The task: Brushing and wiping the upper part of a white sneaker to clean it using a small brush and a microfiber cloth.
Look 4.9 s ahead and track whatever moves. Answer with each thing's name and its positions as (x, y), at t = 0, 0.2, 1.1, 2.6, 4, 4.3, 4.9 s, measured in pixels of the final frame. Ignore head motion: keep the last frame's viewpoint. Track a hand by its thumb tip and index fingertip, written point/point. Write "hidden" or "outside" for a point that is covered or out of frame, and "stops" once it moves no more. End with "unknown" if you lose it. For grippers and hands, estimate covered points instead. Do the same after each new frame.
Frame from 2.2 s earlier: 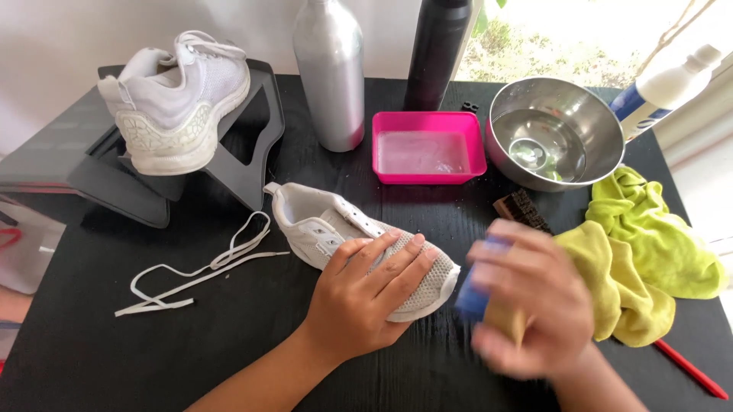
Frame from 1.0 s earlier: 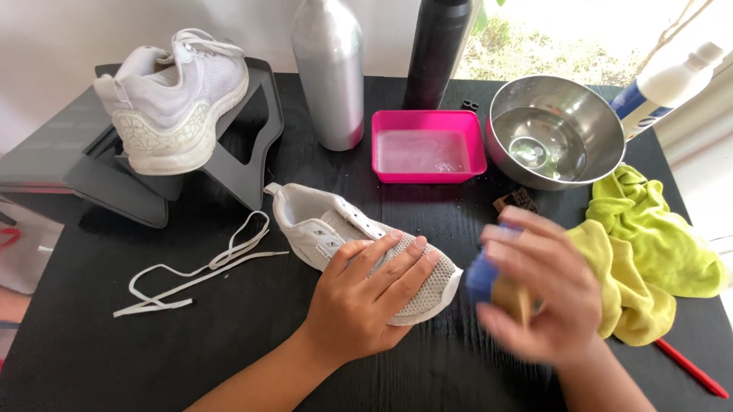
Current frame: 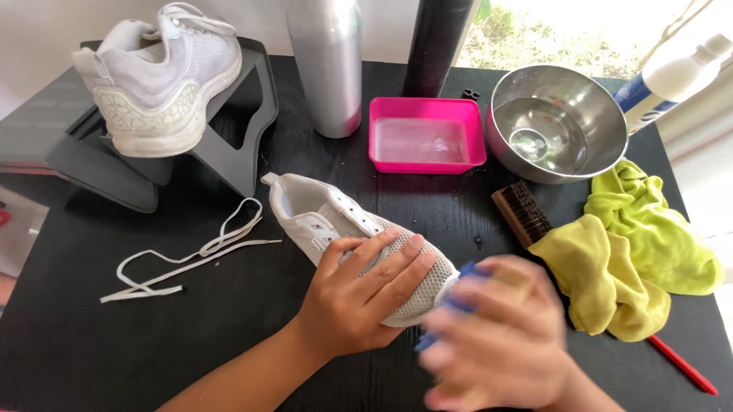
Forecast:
wooden brush with blue bristles: (467, 320) (489, 292) (497, 292) (494, 295) (467, 305) (464, 313) (474, 310)
left hand: (410, 300)/(429, 259) (409, 299)/(421, 257) (405, 317)/(422, 266) (414, 299)/(433, 264) (409, 291)/(421, 256) (408, 295)/(423, 258) (406, 288)/(422, 254)
right hand: (433, 380)/(439, 336) (462, 333)/(469, 287) (457, 351)/(477, 314) (468, 339)/(473, 291) (442, 339)/(445, 296) (437, 351)/(439, 309) (451, 356)/(453, 310)

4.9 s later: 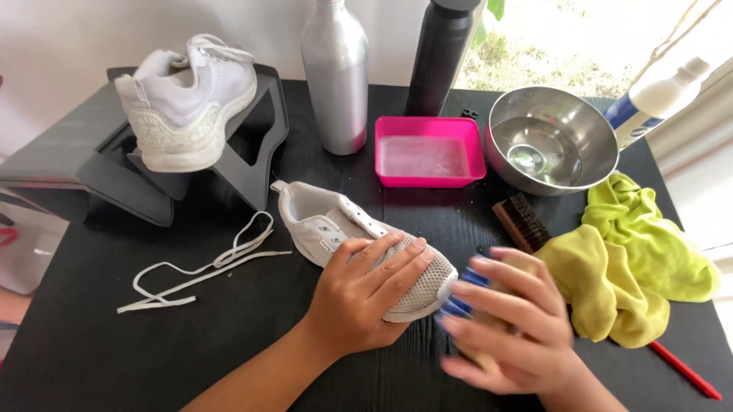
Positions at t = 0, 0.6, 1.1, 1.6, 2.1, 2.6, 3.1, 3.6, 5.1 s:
wooden brush with blue bristles: (479, 309) (474, 312) (509, 289) (492, 276) (475, 309) (476, 329) (502, 275) (477, 316) (474, 332)
left hand: (414, 290)/(429, 258) (419, 292)/(431, 259) (415, 296)/(434, 264) (416, 296)/(435, 263) (423, 302)/(439, 263) (421, 296)/(438, 260) (420, 295)/(441, 262) (424, 299)/(442, 263) (416, 301)/(440, 269)
right hand: (458, 353)/(459, 309) (462, 359)/(461, 307) (499, 333)/(499, 273) (487, 332)/(481, 267) (460, 364)/(460, 304) (460, 373)/(463, 301) (480, 316)/(489, 258) (454, 360)/(456, 306) (473, 380)/(463, 311)

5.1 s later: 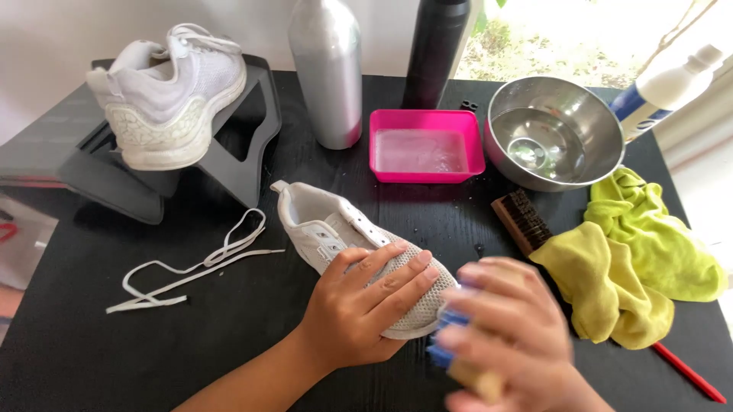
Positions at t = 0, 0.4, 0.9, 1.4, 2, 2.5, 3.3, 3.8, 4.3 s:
wooden brush with blue bristles: (467, 341) (470, 318) (472, 335) (491, 287) (493, 305) (481, 299) (471, 320) (492, 284) (520, 250)
right hand: (465, 392)/(456, 319) (447, 375)/(451, 312) (469, 394)/(465, 307) (486, 338)/(477, 269) (484, 353)/(481, 281) (468, 346)/(470, 277) (454, 367)/(460, 306) (473, 321)/(479, 266) (552, 268)/(511, 231)

